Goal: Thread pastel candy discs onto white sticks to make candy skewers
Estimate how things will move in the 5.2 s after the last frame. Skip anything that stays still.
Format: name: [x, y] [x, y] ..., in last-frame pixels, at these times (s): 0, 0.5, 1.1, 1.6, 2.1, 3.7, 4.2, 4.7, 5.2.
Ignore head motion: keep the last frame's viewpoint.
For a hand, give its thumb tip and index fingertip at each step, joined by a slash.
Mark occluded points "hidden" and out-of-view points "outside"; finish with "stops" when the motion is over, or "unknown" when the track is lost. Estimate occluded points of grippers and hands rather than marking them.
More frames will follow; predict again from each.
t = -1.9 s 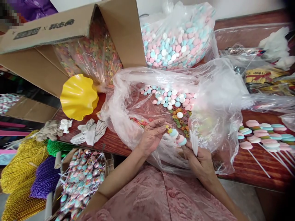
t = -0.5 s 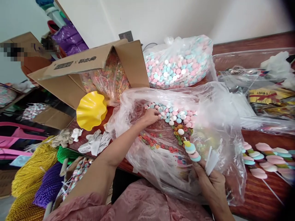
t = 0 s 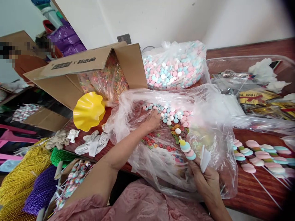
pink and blue candy skewer: [188, 150] [177, 147] [169, 149] [166, 149] [159, 146] [243, 151] stops
bunch of white sticks: [205, 160] [190, 157] [178, 157] [178, 158] [167, 160] hidden [183, 146] [176, 143] [190, 143]
blue candy disc: hidden [158, 132] [155, 139] [157, 141] [155, 140] hidden hidden hidden hidden
left hand: [159, 120]/[161, 121] [161, 132]/[162, 126] [155, 142]/[159, 138] [152, 146]/[160, 138] [156, 130]/[159, 135] [147, 147]/[146, 146] [158, 121]/[158, 121] [163, 118]/[163, 121] [164, 123]/[164, 125]
right hand: [189, 161]/[184, 160] [177, 160]/[179, 171] [169, 161]/[168, 167] [164, 161]/[164, 171] [166, 161]/[164, 170] unknown

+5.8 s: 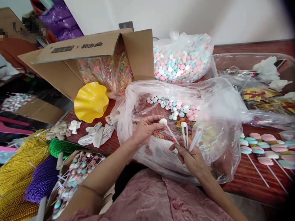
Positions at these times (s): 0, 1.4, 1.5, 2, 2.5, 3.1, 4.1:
bunch of white sticks: [189, 139] [194, 147] [191, 148] [194, 146] [193, 146] [199, 151] [211, 149]
white and blue candy skewer: [172, 134] [168, 140] [168, 141] [172, 143] [174, 140] [179, 145] [190, 141]
white candy disc: [163, 122] [159, 130] [161, 131] [166, 133] [170, 130] [177, 133] [189, 140]
left hand: [166, 125]/[163, 119] [159, 133]/[162, 130] [159, 135]/[165, 132] [163, 135]/[169, 134] [168, 133]/[173, 129] [175, 141]/[183, 139] [180, 132]/[178, 133]
right hand: [176, 143]/[174, 143] [176, 150]/[177, 151] [174, 150]/[176, 152] [176, 149]/[178, 151] [177, 147]/[178, 152] [182, 149]/[182, 152] [195, 151]/[194, 153]

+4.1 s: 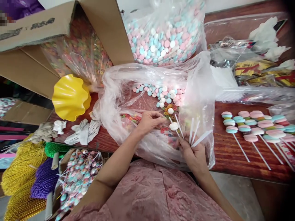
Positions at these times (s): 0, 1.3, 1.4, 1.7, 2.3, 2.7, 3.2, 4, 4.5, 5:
bunch of white sticks: [195, 133] [180, 133] [180, 136] [184, 138] [197, 131] [208, 132] [213, 134] [206, 137] [187, 137] [180, 135]
white and blue candy skewer: [175, 128] [160, 129] [160, 130] [165, 135] [176, 129] [186, 126] [189, 129] [183, 131] [168, 134] [164, 135]
white candy disc: [174, 126] [160, 129] [159, 131] [167, 138] [178, 132] [187, 129] [189, 132] [184, 134] [169, 137] [165, 138]
blue candy disc: hidden hidden hidden hidden hidden [168, 101] [157, 116] [156, 117] [155, 117] [151, 122]
left hand: [165, 120]/[163, 120] [150, 124]/[144, 107] [151, 122]/[147, 107] [166, 135]/[157, 112] [155, 106]/[161, 105] [166, 103]/[169, 103] [158, 117]/[161, 114] [166, 126]/[168, 128] [156, 118]/[158, 113] [155, 127]/[155, 120]
right hand: [179, 137]/[179, 140] [167, 139]/[167, 142] [167, 140]/[167, 143] [168, 140]/[169, 141] [178, 133]/[179, 134] [185, 131]/[188, 133] [188, 134]/[192, 136] [184, 137]/[185, 137] [173, 141]/[172, 144] [168, 141]/[167, 145]

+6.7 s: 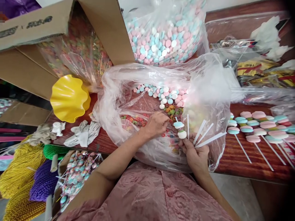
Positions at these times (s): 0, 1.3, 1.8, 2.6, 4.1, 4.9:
bunch of white sticks: [204, 135] [185, 147] [188, 143] [208, 138] [177, 144] [176, 144]
white and blue candy skewer: [181, 130] [165, 135] [169, 139] [184, 127] [162, 136] [161, 136]
white candy disc: [182, 134] [167, 141] [170, 142] [186, 132] [164, 141] [163, 141]
blue candy disc: [178, 125] [161, 131] [166, 138] [183, 123] [158, 134] [157, 133]
yellow gummy ring: hidden [157, 128] [164, 136] [182, 119] [155, 131] [155, 130]
left hand: [165, 122]/[168, 123] [157, 125]/[157, 120] [164, 136]/[163, 134] [163, 108]/[167, 106] [147, 117]/[148, 118] [152, 124]/[156, 126]
right hand: [183, 138]/[185, 138] [171, 145]/[169, 145] [172, 145]/[171, 146] [187, 137]/[188, 138] [171, 148]/[169, 151] [169, 148]/[168, 151]

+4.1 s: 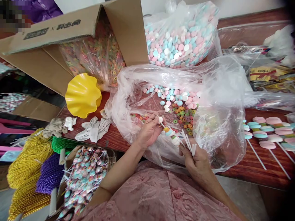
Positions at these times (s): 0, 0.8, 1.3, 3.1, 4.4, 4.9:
bunch of white sticks: [189, 144] [188, 143] [191, 144] [279, 163] [233, 143] [192, 133]
white and blue candy skewer: [171, 136] [171, 136] [171, 135] [259, 135] stops
white candy disc: [176, 141] [174, 141] [173, 140] [260, 145] stops
blue candy disc: [170, 133] [169, 133] [170, 132] [259, 135] stops
white candy disc: [160, 120] [163, 124] hidden [255, 125] stops
left hand: [160, 115]/[160, 116] [166, 122]/[169, 125] unknown
right hand: [182, 148]/[180, 150] [181, 147]/[179, 151] [177, 144]/[176, 146] [216, 146]/[215, 144] [196, 136]/[192, 135] [185, 137]/[180, 137]

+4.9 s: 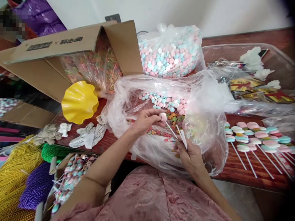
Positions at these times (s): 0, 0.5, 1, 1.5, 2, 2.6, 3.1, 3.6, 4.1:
bunch of white sticks: [183, 138] [175, 142] [174, 143] [176, 146] [182, 140] [199, 139] [195, 142] [178, 150] [181, 144]
pink candy disc: [163, 117] [155, 124] [156, 123] [160, 126] [173, 137] [187, 134] [185, 137] [171, 141] [173, 137]
green gummy ring: hidden hidden hidden hidden hidden hidden [170, 127] [161, 130] [169, 132]
white stick: [171, 129] [165, 134] [165, 135] [167, 138] [169, 129] [184, 128] [182, 131] [166, 137] [168, 131]
left hand: [163, 117]/[166, 113] [158, 126]/[155, 118] [159, 126]/[155, 119] [162, 129]/[161, 124] [174, 141]/[177, 135] [166, 122]/[169, 125] [170, 128]/[173, 125] [165, 133]/[163, 130] [169, 131]/[169, 128]
right hand: [177, 142]/[173, 141] [173, 147]/[170, 151] [173, 147]/[174, 157] [171, 150]/[164, 144] [175, 143]/[171, 147] [187, 142]/[183, 146] [186, 146]/[180, 145] [179, 153]/[171, 145] [175, 146]/[172, 150]

